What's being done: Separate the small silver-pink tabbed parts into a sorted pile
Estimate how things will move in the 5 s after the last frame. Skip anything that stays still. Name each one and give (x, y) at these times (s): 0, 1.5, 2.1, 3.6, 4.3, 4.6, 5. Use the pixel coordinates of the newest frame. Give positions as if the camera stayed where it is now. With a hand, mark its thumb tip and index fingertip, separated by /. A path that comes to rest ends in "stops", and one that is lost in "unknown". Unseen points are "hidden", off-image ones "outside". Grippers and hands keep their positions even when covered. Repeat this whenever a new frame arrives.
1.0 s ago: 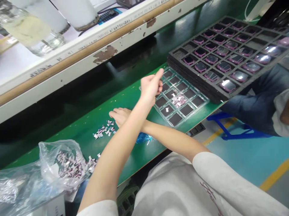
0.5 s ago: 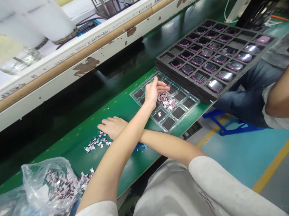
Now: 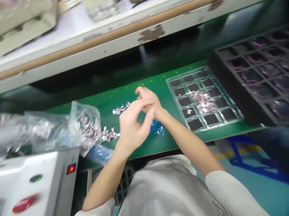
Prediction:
small silver-pink tabbed part: hidden (126, 102) (121, 104) (117, 106) (116, 105) stops
left hand: (152, 109)/(154, 105) (127, 102)/(126, 102) (124, 104)/(124, 105) (119, 107)/(118, 106) stops
right hand: (142, 97)/(135, 94) (126, 101)/(128, 98) (124, 104)/(121, 106) (122, 110)/(113, 109) (122, 109)/(111, 107) stops

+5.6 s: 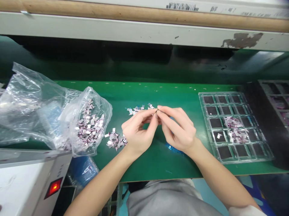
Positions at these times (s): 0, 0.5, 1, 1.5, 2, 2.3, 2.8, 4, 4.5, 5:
left hand: (157, 115)/(158, 111) (156, 114)/(158, 110) (160, 112)/(161, 109) (161, 112)/(159, 111) (162, 110)/(158, 113) (160, 107)/(157, 110) (162, 114)/(162, 115) (160, 116)/(163, 115) (160, 114)/(160, 114) (159, 113)/(159, 113)
right hand: (165, 122)/(155, 114) (165, 122)/(156, 114) (164, 118)/(157, 112) (164, 116)/(158, 116) (163, 117)/(155, 117) (163, 116)/(159, 111) (165, 114)/(164, 116) (163, 117)/(162, 120) (164, 116)/(165, 121) (167, 117)/(168, 121)

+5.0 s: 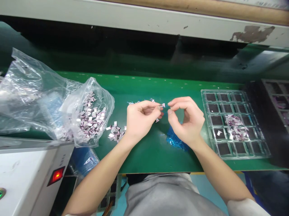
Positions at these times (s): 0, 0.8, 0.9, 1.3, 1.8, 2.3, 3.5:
right hand: (170, 111)/(171, 114) (175, 110)/(170, 113) (175, 109)/(170, 113) (168, 110)/(164, 112) (167, 110)/(164, 115) (169, 109)/(169, 115) (165, 109)/(164, 109)

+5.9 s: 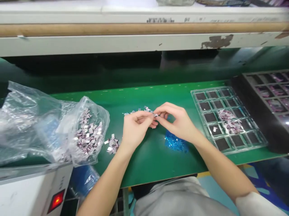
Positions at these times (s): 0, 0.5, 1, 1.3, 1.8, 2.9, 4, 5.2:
right hand: (158, 117)/(153, 116) (158, 119)/(150, 119) (158, 116)/(156, 116) (159, 116)/(158, 117) (159, 117)/(157, 120) (158, 116)/(157, 119) (157, 121)/(153, 124) (158, 119)/(152, 121)

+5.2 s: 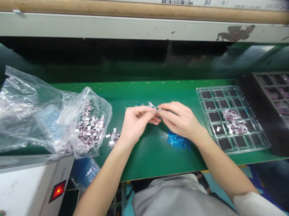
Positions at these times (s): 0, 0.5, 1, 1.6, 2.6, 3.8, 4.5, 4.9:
small silver-pink tabbed part: (158, 110) (159, 111) (160, 110) (160, 110) (162, 109) (161, 109) (174, 96) (191, 99)
left hand: (159, 110)/(159, 113) (160, 111)/(160, 113) (160, 111)/(160, 113) (159, 112)/(162, 112) (161, 112)/(164, 112) (161, 111)/(162, 112) (156, 107)/(157, 109) (152, 110)/(153, 107)
right hand: (162, 116)/(156, 116) (163, 116)/(156, 116) (163, 115)/(156, 115) (163, 115)/(157, 114) (166, 114)/(157, 113) (165, 113)/(157, 107) (179, 100)/(173, 92) (224, 90)/(221, 85)

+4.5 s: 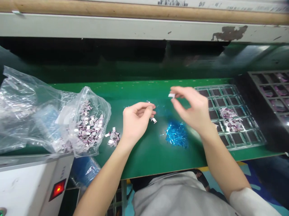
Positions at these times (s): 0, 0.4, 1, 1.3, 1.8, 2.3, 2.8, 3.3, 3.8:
small silver-pink tabbed part: (172, 95) (189, 98) (210, 101) stops
small silver-pink tabbed part: hidden hidden (152, 106) (161, 110) (161, 110) (152, 103) (152, 102) (152, 101) (152, 105)
left hand: (154, 106)/(156, 108) (150, 109)/(152, 106) (153, 109)/(152, 110) (162, 112)/(157, 110) (163, 109)/(157, 109) (154, 105)/(150, 101) (142, 94)/(137, 106) (155, 102)/(155, 104) (152, 109)/(151, 113)
right hand: (176, 99)/(171, 90) (220, 89)/(217, 84) (165, 105)/(158, 100) (163, 105)/(159, 104) (164, 109)/(163, 110) (169, 106)/(168, 109) (151, 105)/(149, 105) (152, 99)/(154, 99) (150, 103)/(153, 104)

